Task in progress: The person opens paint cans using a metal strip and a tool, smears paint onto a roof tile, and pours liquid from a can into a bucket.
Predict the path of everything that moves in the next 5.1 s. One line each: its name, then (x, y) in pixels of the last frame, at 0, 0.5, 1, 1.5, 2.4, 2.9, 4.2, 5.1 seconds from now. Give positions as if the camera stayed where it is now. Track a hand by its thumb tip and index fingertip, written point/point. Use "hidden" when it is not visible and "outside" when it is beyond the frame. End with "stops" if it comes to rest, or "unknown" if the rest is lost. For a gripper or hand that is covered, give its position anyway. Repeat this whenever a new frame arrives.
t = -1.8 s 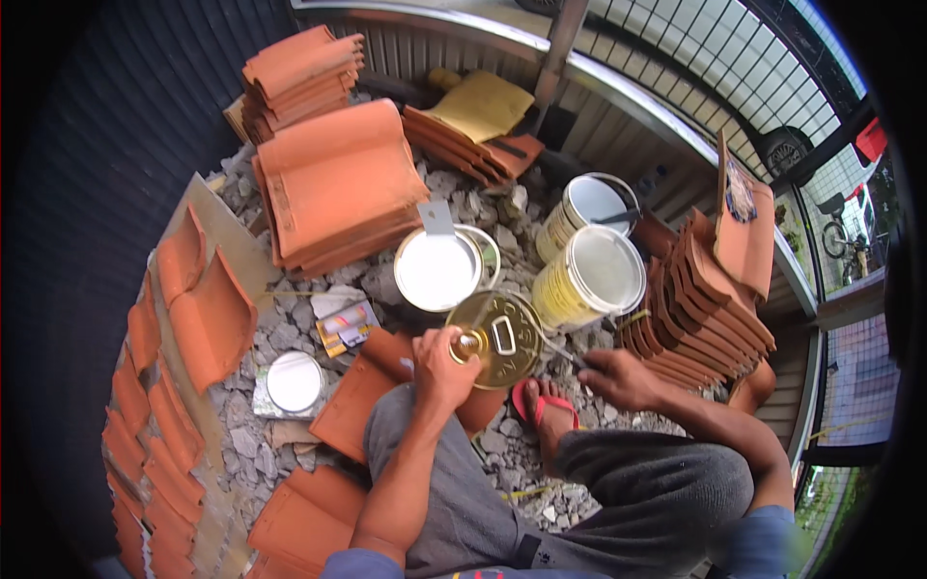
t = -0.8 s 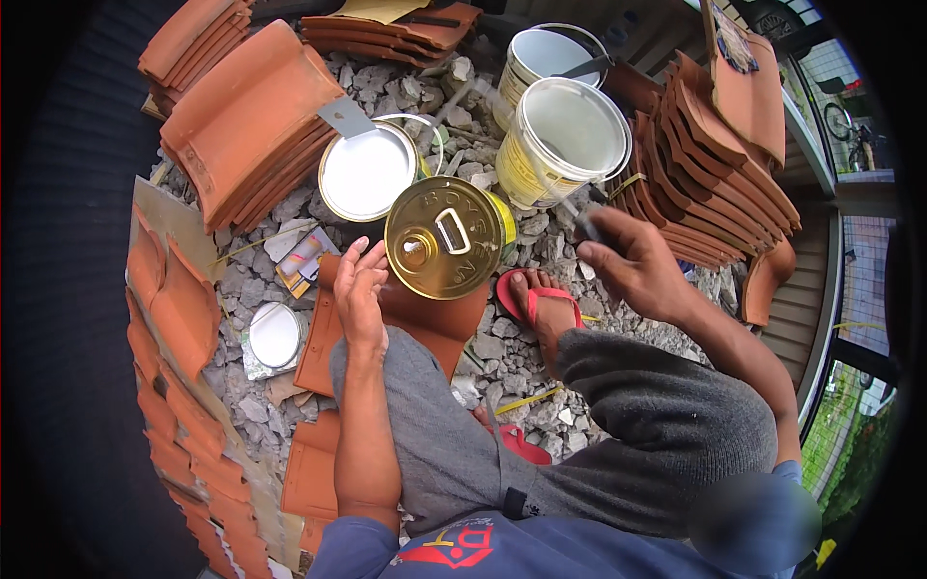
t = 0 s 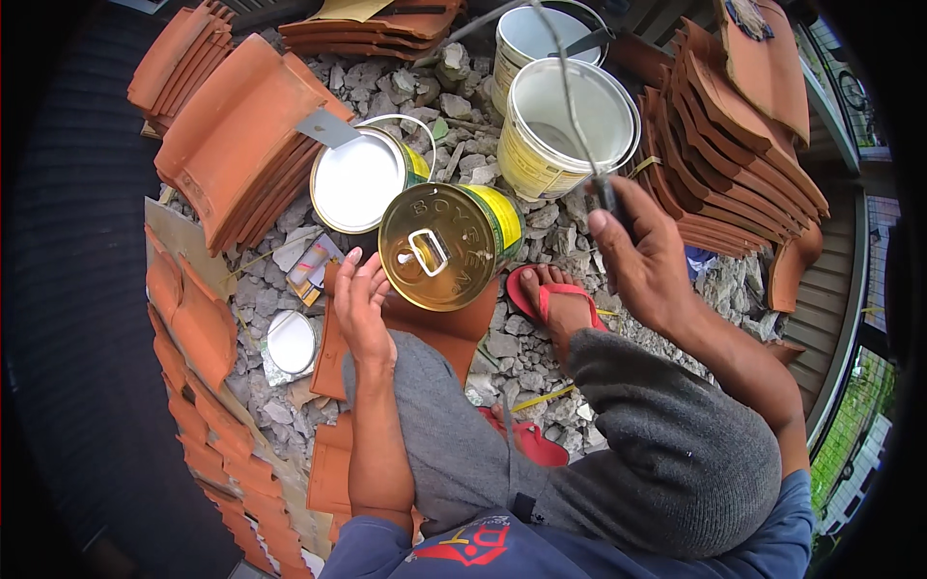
metal paint roller frame with dark handle: (571, 109) (458, 240) (561, 94) (465, 250) (472, 142) (524, 132) (473, 252) (462, 231)
small metal spout cap: (404, 259) (404, 259) (404, 259) (404, 259) (402, 263) (395, 283) hidden hidden
left hand: (358, 266)/(361, 247) (508, 324)/(467, 262) (540, 368)/(522, 312) (542, 369)/(528, 317) (414, 274)/(384, 245) (351, 278)/(353, 265) (406, 263)/(405, 246) (421, 272)/(397, 252)
right hand: (592, 221)/(590, 196) (553, 302)/(542, 295) (570, 220)/(562, 197) (553, 279)/(545, 251) (498, 235)/(528, 211) (555, 244)/(553, 233) (559, 307)/(537, 265) (556, 287)/(533, 244)

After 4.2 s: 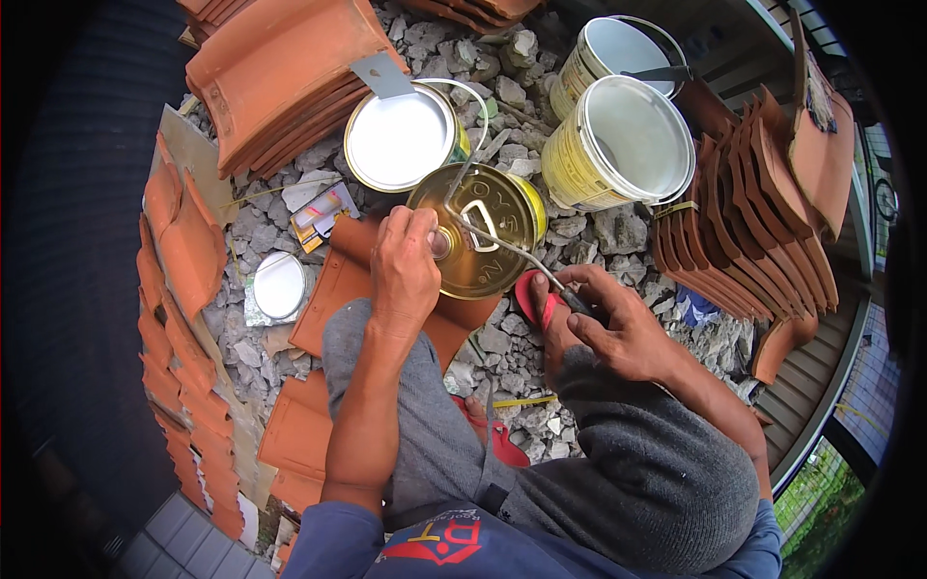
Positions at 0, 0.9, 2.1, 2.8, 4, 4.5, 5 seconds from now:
metal paint roller frame with dark handle: (503, 243) (502, 219) (486, 247) (542, 138) (557, 154) (483, 207) (521, 192)
left hand: (428, 234)/(431, 217) (442, 248)/(421, 221) (550, 366)/(563, 307) (545, 364)/(552, 319) (545, 363)/(551, 322) (543, 363)/(551, 324) (505, 334)/(468, 264)
right hand: (574, 321)/(564, 274) (580, 301)/(571, 253) (584, 292)/(565, 250) (604, 271)/(590, 219) (606, 266)/(613, 208) (584, 304)/(559, 245) (584, 286)/(576, 233)

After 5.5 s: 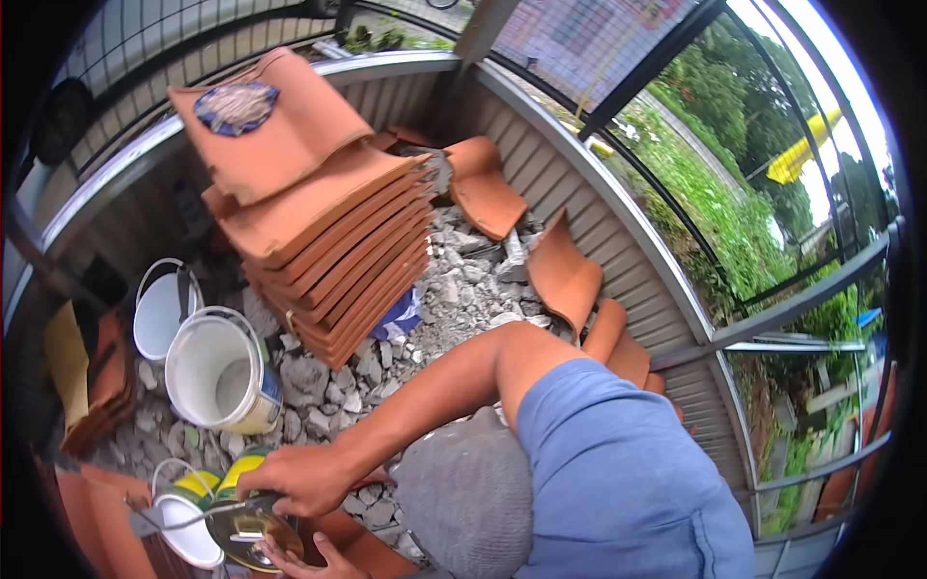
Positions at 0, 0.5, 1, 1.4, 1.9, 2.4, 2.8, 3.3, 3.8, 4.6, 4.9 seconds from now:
metal paint roller frame with dark handle: (198, 517) (223, 534) (208, 538) (225, 531) (241, 552) (184, 515) (199, 483) (344, 407) (332, 434) stops
blue rag: (398, 314) (398, 314) (398, 314) (398, 314) (398, 314) (398, 314) (398, 314) (398, 314) (398, 314) (411, 346) (417, 359)
left hand: (311, 531)/(264, 538) (330, 514)/(265, 520) (335, 509)/(269, 514) (350, 535)/(309, 527) (319, 565)/(287, 562) (305, 571)/(266, 577) outside outside outside (338, 534)/(304, 520) (385, 505)/(369, 495)
right hand: (286, 510)/(249, 497) (305, 515)/(273, 507) (295, 520)/(262, 507) (322, 495)/(289, 490) (321, 502)/(288, 503) (286, 485)/(248, 473) (298, 453)/(262, 438) (406, 377)/(383, 373) (352, 393)/(339, 387) (417, 292)/(407, 287) (440, 334)/(443, 330)

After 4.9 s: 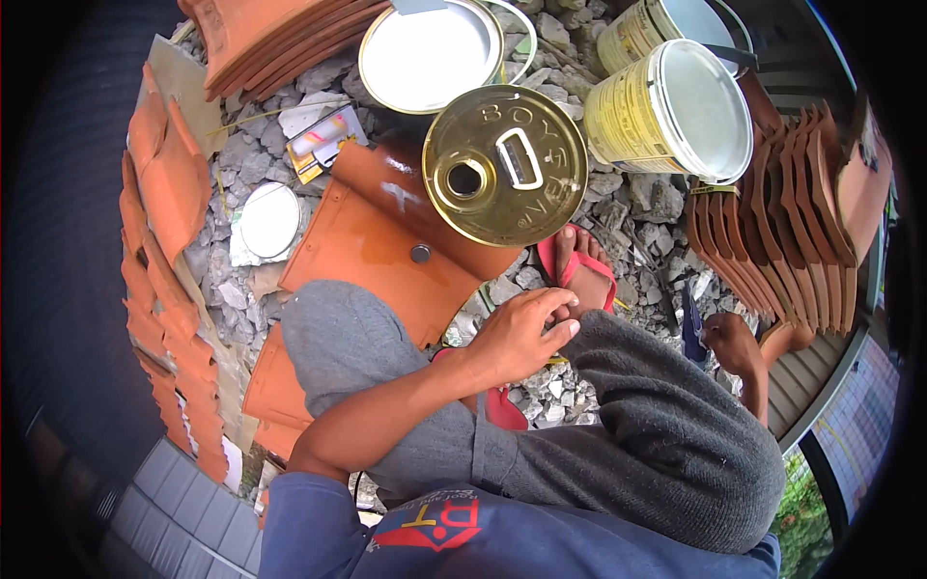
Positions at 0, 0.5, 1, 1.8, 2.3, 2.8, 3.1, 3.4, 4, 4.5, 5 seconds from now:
green and yellow Boysen can with gold top: (504, 165) (504, 165) (504, 165) (504, 165) (501, 165) (506, 165) (503, 168) (525, 165) (579, 176) (696, 290) (795, 318)
blue rag: (694, 324) (460, 286) (430, 222) (416, 226) (439, 228) stops
left hand: (570, 332)/(570, 306) (455, 274)/(448, 263) (473, 262)/(486, 228) (456, 266)/(469, 235) (493, 252)/(485, 228) (568, 233)/(545, 208) (566, 229)/(532, 199) (575, 225)/(547, 196) (593, 269)/(579, 223) (676, 349)/(606, 238) (735, 392)/(764, 226)
right hand: (708, 339)/(708, 340) (569, 318)/(541, 292) (632, 150)/(607, 146) (604, 164)/(597, 154) (660, 198)/(670, 154) (556, 89)/(526, 85) (547, 71)/(503, 94) (555, 77)/(516, 95) (647, 90)/(581, 89) (794, 255)/(767, 224) (819, 345)/(813, 309)

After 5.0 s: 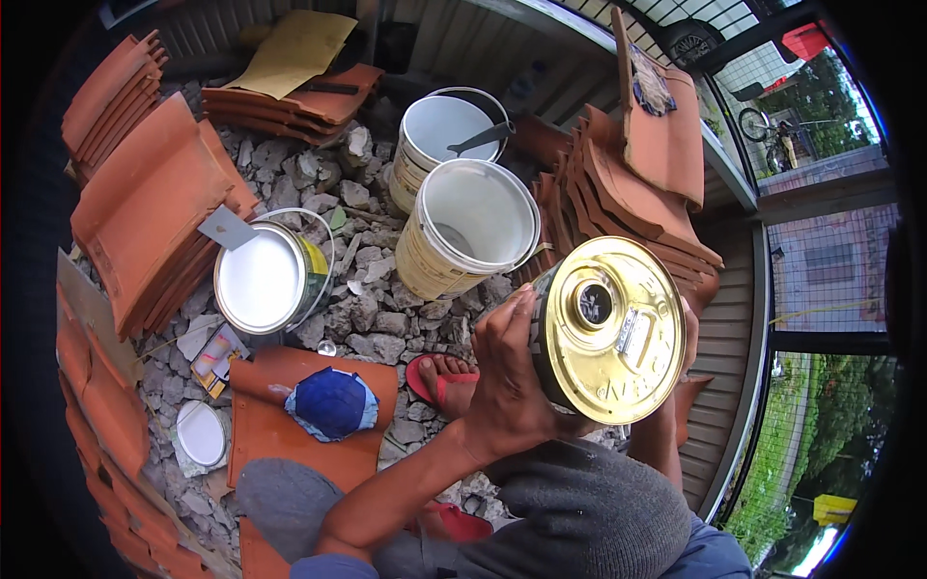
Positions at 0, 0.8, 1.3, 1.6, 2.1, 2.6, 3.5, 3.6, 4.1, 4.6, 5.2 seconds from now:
green and yellow Boysen can with gold top: (605, 333) (581, 294) (587, 287) (588, 285) (589, 287) (613, 287) (596, 295) (594, 298) (576, 306) (564, 300) (559, 304)
left hand: (602, 413)/(527, 293) (596, 371)/(514, 251) (611, 363)/(521, 248) (614, 360)/(522, 252) (620, 349)/(518, 251) (626, 329)/(514, 247) (603, 304)/(516, 264) (601, 298)/(509, 257) (591, 299)/(515, 264) (574, 302)/(522, 269) (572, 302)/(521, 275)
right hand: (686, 311)/(662, 290) (700, 245)/(647, 244) (711, 232)/(647, 240) (706, 225)/(646, 236) (705, 215)/(638, 231) (718, 204)/(655, 220) (679, 173)/(629, 211) (674, 166)/(623, 204) (658, 174)/(617, 216) (648, 184)/(616, 225) (647, 183)/(618, 223)

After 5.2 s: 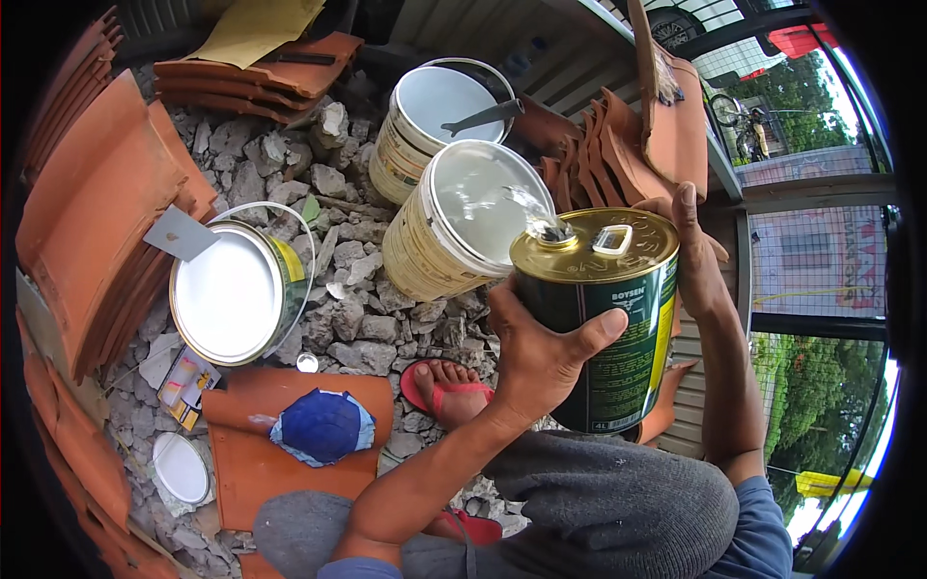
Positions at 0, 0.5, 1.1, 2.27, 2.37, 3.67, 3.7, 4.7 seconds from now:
green and yellow Boysen can with gold top: (600, 316) (591, 314) (586, 310) (587, 313) (594, 311) (650, 386) (646, 383) (624, 360)
left hand: (619, 315)/(539, 275) (615, 314)/(536, 269) (610, 306)/(534, 267) (623, 322)/(532, 267) (635, 334)/(537, 257) (649, 437)/(649, 361) (646, 433)/(646, 361) (337, 361)/(325, 334)
right hand: (689, 182)/(637, 217) (683, 187)/(636, 225) (679, 185)/(634, 217) (704, 207)/(640, 222) (720, 217)/(649, 224) (701, 388)/(681, 366) (694, 385)/(676, 366) (710, 366)/(689, 355)

